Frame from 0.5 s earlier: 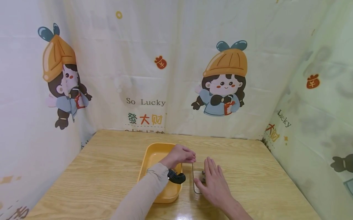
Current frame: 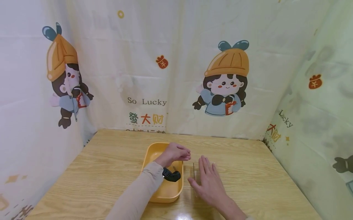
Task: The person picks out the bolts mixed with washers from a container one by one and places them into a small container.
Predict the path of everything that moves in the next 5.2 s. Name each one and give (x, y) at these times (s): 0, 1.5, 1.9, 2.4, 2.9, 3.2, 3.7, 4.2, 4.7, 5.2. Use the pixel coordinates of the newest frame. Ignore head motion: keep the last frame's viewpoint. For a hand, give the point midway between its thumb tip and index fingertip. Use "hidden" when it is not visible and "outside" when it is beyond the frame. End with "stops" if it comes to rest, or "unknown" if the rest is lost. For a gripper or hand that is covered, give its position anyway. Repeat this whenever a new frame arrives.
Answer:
left hand: (190, 153) (172, 164) (172, 166) (176, 167) (179, 168) (179, 167) (180, 167) (178, 164) (180, 161) (183, 159)
right hand: (195, 170) (176, 177) unknown

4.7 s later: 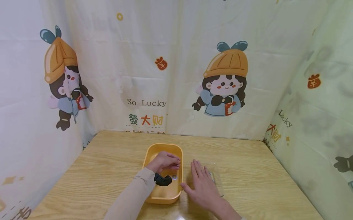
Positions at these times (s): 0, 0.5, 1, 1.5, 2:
small dark metal bolt: hidden hidden (189, 163) (197, 166) (205, 169)
left hand: (180, 162) (182, 160) (191, 161) (199, 163) (207, 167)

